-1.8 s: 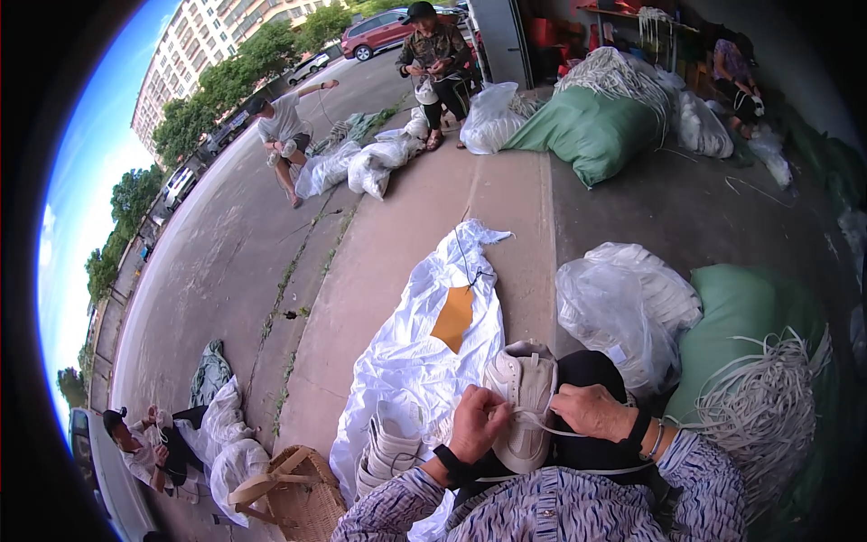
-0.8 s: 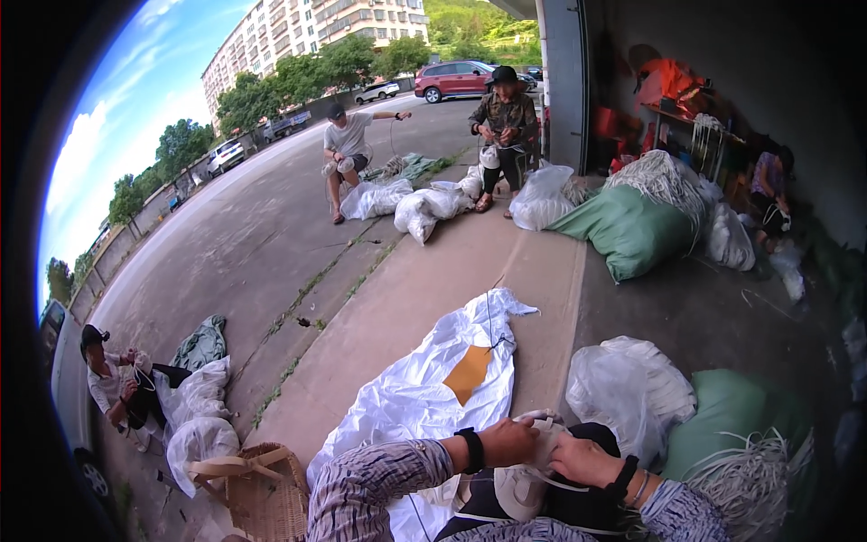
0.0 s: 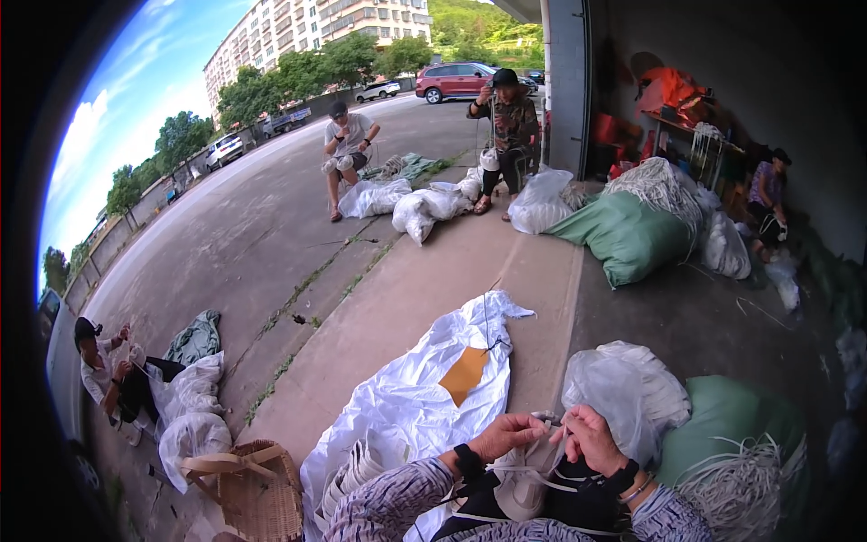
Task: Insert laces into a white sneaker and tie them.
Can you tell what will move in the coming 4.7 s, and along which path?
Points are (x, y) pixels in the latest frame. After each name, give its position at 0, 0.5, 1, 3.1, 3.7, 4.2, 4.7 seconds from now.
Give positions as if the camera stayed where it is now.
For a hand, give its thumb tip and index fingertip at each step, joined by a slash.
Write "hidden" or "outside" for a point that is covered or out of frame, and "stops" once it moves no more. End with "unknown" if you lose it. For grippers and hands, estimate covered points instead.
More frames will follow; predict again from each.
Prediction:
white shoelace: (539, 470) (533, 460) (548, 457) (552, 456) (542, 458) (528, 463) (529, 450)
left hand: (538, 430)/(543, 433) (543, 426)/(552, 422) (507, 403)/(521, 418) (517, 455)/(527, 453) (497, 468)/(506, 458) (486, 458)/(481, 460) (406, 371)/(407, 366)
right hand: (566, 422)/(561, 427) (551, 438)/(544, 448) (611, 421)/(601, 431) (593, 436)/(585, 445) (639, 436)/(632, 439) (552, 488)/(546, 489) (572, 453)/(567, 453)

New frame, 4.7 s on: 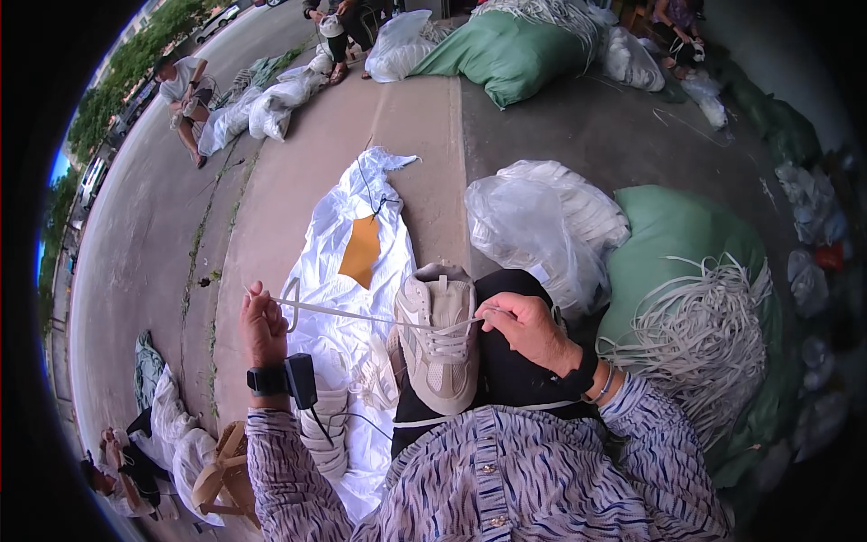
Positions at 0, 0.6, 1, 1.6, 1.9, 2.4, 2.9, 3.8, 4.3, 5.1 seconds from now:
white shoelace: (433, 328) (439, 340) (436, 338) (443, 339) (442, 340) (448, 339) (453, 342) (447, 344) (487, 319) (490, 327)
left hand: (266, 291)/(264, 285) (264, 344)/(264, 336) (274, 313)/(277, 306) (405, 330)/(409, 330) (413, 338)/(417, 350) (423, 333)/(418, 339) (428, 332)/(436, 315) (435, 327)/(440, 324) (430, 322)/(433, 315) (440, 322)/(448, 306)
right hand: (488, 317)/(482, 318) (550, 355)/(545, 359) (551, 311)/(544, 310) (478, 328)/(485, 326) (476, 330)/(481, 331) (484, 331)/(481, 331) (486, 326)/(478, 326) (472, 327)/(470, 324) (516, 249)/(507, 258) (519, 282)/(509, 276)

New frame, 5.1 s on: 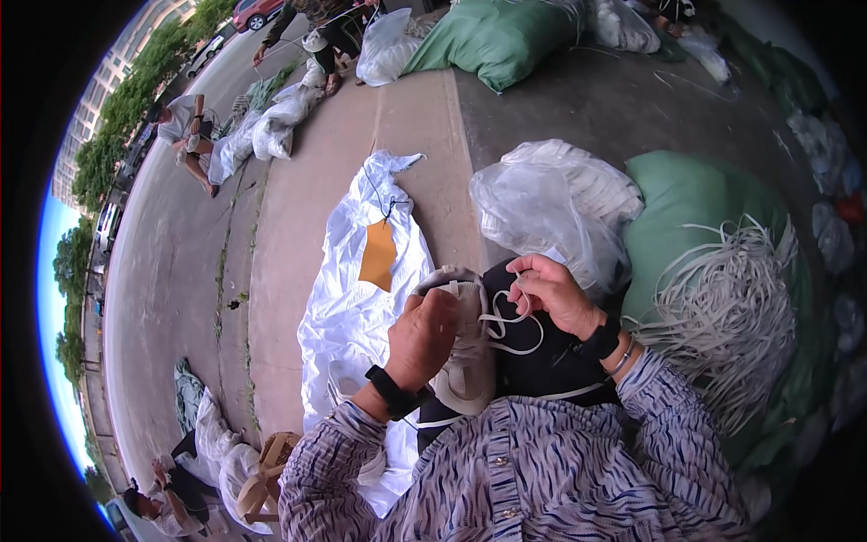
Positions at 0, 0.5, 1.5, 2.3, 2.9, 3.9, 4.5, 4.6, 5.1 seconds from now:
white shoelace: (499, 321) (499, 320) (482, 337) (474, 340) (465, 337) (453, 329) (465, 327) stops
left hand: (448, 322)/(453, 306) (465, 328)/(467, 319) (449, 317)/(452, 300) (450, 336)/(446, 332) (441, 341)/(458, 361) (339, 329)/(350, 326) (429, 343)/(426, 338) (418, 336)/(418, 333) (429, 322)/(424, 301)
right hand: (523, 273)/(514, 268) (489, 283)/(484, 283) (480, 313)/(479, 309) (466, 320)/(469, 327) (481, 338)/(489, 328) (673, 225)/(665, 231) (506, 360)/(505, 358) (501, 350)/(494, 346) (541, 284)/(544, 281)

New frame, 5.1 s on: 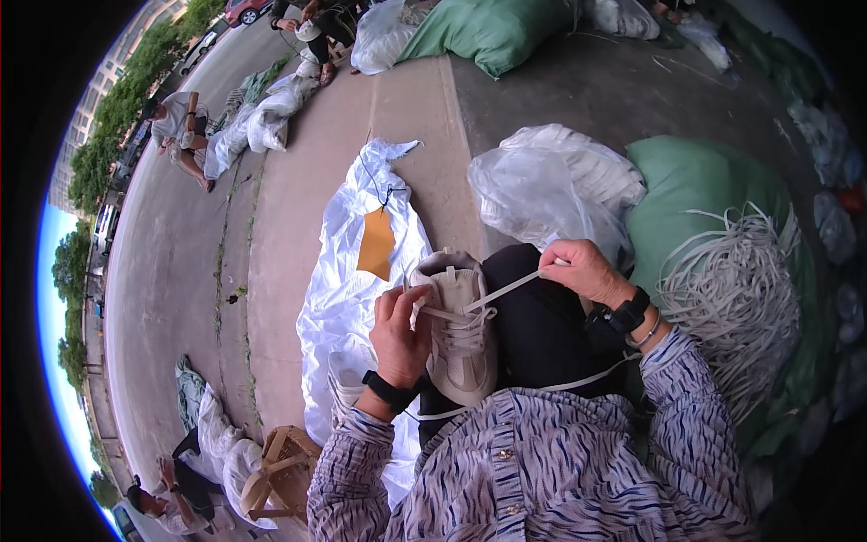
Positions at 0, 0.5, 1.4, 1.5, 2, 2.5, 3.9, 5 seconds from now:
left hand: (428, 311)/(423, 289) (425, 338)/(416, 337) (335, 294)/(339, 286) (342, 301)/(346, 292) (353, 300)/(358, 294) (369, 325)/(371, 319) (433, 318)/(421, 313) (349, 325)/(355, 310)
right hand: (543, 270)/(546, 267) (506, 309)/(498, 301) (497, 346)/(515, 340) (500, 304)/(509, 303) (469, 295)/(483, 296) (509, 354)/(516, 355) (493, 347)/(471, 317) (655, 281)/(649, 274)

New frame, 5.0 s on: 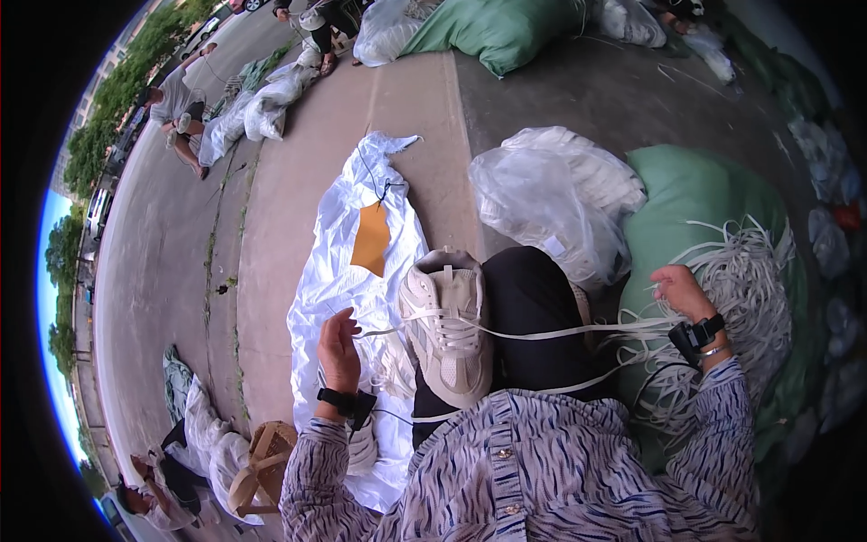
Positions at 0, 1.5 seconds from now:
left hand: (344, 322)/(351, 307) (426, 318)/(429, 329)
right hand: (653, 289)/(647, 282) (493, 304)/(500, 303)

